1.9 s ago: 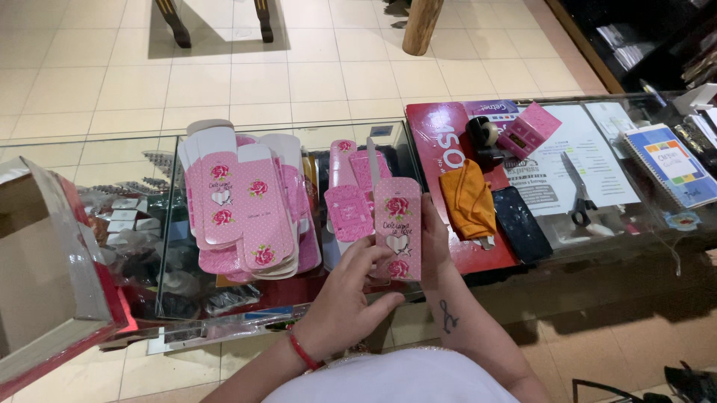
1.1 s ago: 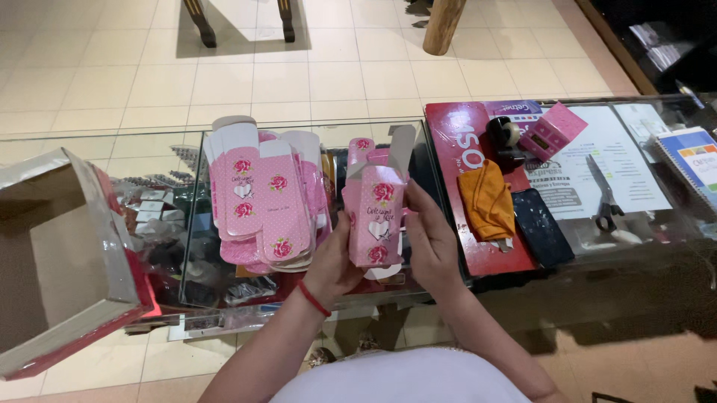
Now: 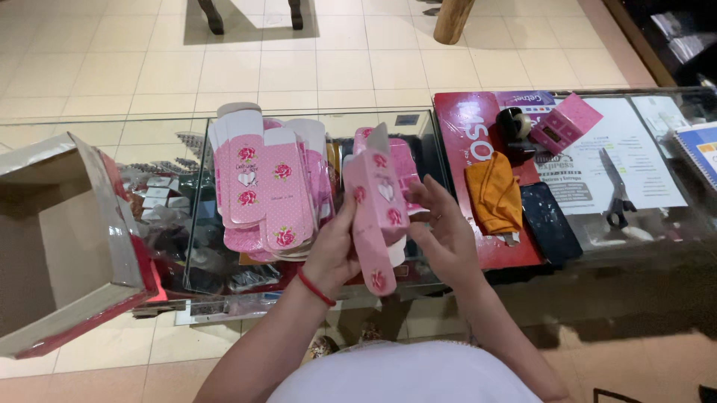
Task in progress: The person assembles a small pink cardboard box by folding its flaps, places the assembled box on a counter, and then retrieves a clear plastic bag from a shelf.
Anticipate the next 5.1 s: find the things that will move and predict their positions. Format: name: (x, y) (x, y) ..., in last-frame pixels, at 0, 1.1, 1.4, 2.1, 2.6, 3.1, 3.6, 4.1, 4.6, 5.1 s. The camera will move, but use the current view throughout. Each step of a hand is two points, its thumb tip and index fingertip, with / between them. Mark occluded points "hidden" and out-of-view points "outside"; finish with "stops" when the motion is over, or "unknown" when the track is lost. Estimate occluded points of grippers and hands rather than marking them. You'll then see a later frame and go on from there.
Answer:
small pink rose-print cardboard box: (376, 204) (375, 201) (376, 200) (398, 219) (395, 205) (315, 195) (282, 186) (217, 170) (265, 174) (275, 174)
left hand: (354, 187)/(381, 193) (352, 188)/(368, 186) (350, 188)/(368, 186) (391, 217)/(387, 220) (382, 211)/(376, 199) (259, 201)/(234, 183) (269, 213)/(234, 178) (233, 199)/(249, 175) (248, 179)/(246, 166) (268, 200)/(237, 167)
right hand: (411, 226)/(429, 179) (381, 235)/(387, 212) (377, 244)/(386, 237) (410, 223)/(417, 229) (417, 214)/(415, 217) (333, 185)/(336, 173) (286, 183)/(303, 169) (233, 208)/(217, 180) (279, 179)/(291, 165) (275, 195)/(311, 173)

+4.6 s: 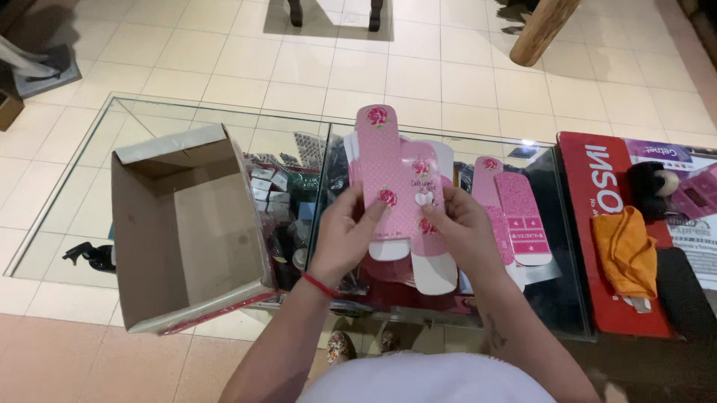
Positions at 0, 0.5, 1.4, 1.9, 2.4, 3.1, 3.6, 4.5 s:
small pink rose-print cardboard box: (401, 196) (401, 193) (399, 196) (382, 187) (439, 194) (498, 211) (519, 214) (519, 214)
stack of flat pink rose-print boxes: (387, 249) (387, 249) (388, 219) (382, 204) (427, 214) (501, 226) (513, 233) (513, 233)
left hand: (392, 201)/(379, 184) (391, 219)/(362, 181) (387, 225)/(350, 178) (358, 213)/(335, 176) (413, 237)/(371, 184) (458, 269)/(450, 232) (495, 294)/(497, 260) (585, 363)/(615, 323)
right hand: (419, 205)/(424, 190) (400, 216)/(430, 196) (404, 211)/(431, 185) (395, 202)/(422, 170) (456, 219)/(483, 168) (518, 227)/(530, 219) (536, 236)/(551, 214) outside

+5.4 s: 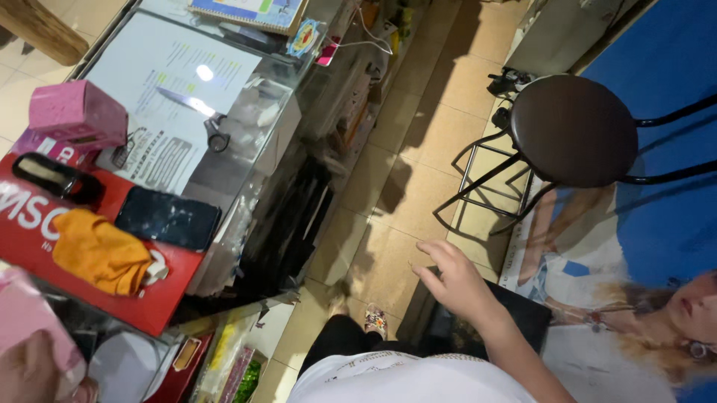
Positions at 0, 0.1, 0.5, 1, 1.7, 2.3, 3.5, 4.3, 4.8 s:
right hand: (418, 268)/(418, 245) (417, 259)/(418, 238) (407, 209)/(410, 189) (444, 201)/(439, 184) (531, 127)/(538, 117) (532, 110)/(541, 120) (497, 93)/(501, 89) (369, 189)/(368, 190) (362, 192)/(360, 190)

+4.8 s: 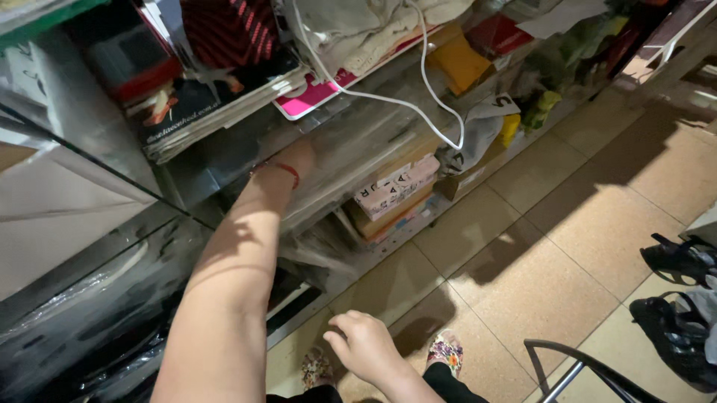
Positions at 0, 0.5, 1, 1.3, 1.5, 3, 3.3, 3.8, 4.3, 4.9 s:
pack of clear plastic bags: (347, 146) (342, 155) (340, 154) (340, 175) (346, 188) (437, 241) (436, 244) (433, 242) (434, 243) (421, 255)
left hand: (322, 141)/(314, 153) (310, 161)/(308, 155) (323, 167)/(325, 146) (343, 191)/(340, 173) (354, 214)/(356, 190) (324, 166)/(302, 150) (305, 182)/(305, 183) (305, 177)/(307, 178) (303, 188)/(301, 190) (352, 218)/(344, 198)
right hand: (327, 335)/(331, 326) (319, 326)/(323, 319) (320, 323)/(323, 315) (335, 298)/(337, 301) (371, 256)/(363, 256) (492, 257)/(486, 241) (490, 254)/(485, 240) (486, 253)/(485, 244) (489, 252)/(486, 242) (483, 257)/(479, 244)

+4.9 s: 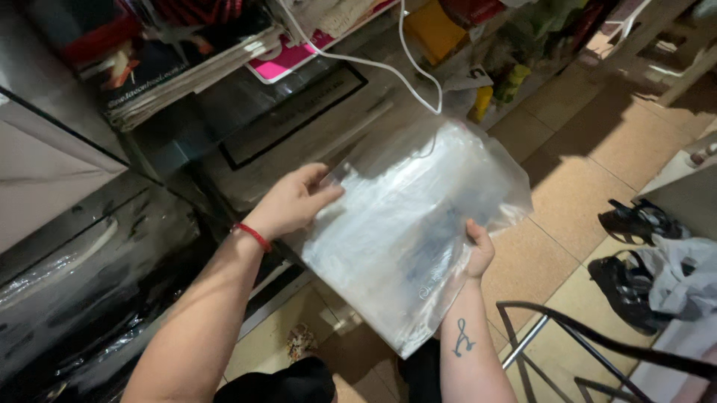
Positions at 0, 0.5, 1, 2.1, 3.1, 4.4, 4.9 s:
pack of clear plastic bags: (409, 224) (392, 297) outside outside outside outside outside
left hand: (341, 189)/(331, 170) (324, 311)/(322, 289) (302, 384)/(297, 365) (238, 368)/(246, 331) (272, 401)/(284, 359) (447, 308)/(466, 289) (530, 334)/(536, 313)
right hand: (467, 224)/(462, 212) (461, 272)/(447, 261) (460, 369)/(472, 316) unknown

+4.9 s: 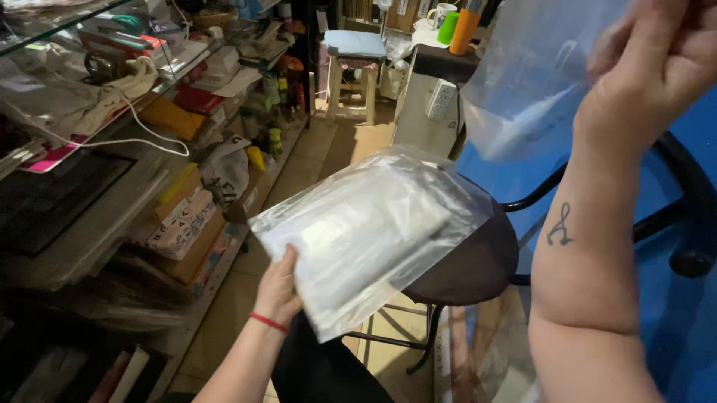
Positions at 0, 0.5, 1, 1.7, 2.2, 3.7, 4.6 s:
pack of clear plastic bags: (370, 235) (404, 236) (392, 244) stops
clear plastic bag with printed logo: (538, 78) (406, 158) (301, 205) (235, 238) (188, 240) (204, 294) (194, 275)
left hand: (295, 244)/(302, 238) (350, 260)/(348, 261) (235, 240)/(226, 228) (180, 279)/(179, 274) (167, 297)/(171, 295) (122, 325)/(130, 316) (77, 359)/(86, 359)
right hand: (651, 10)/outside (514, 58)/(506, 62) (361, 113)/(362, 122) (263, 226)/(277, 182) (187, 294)/(179, 257) (239, 199)/(230, 214) (277, 175)/(270, 180)

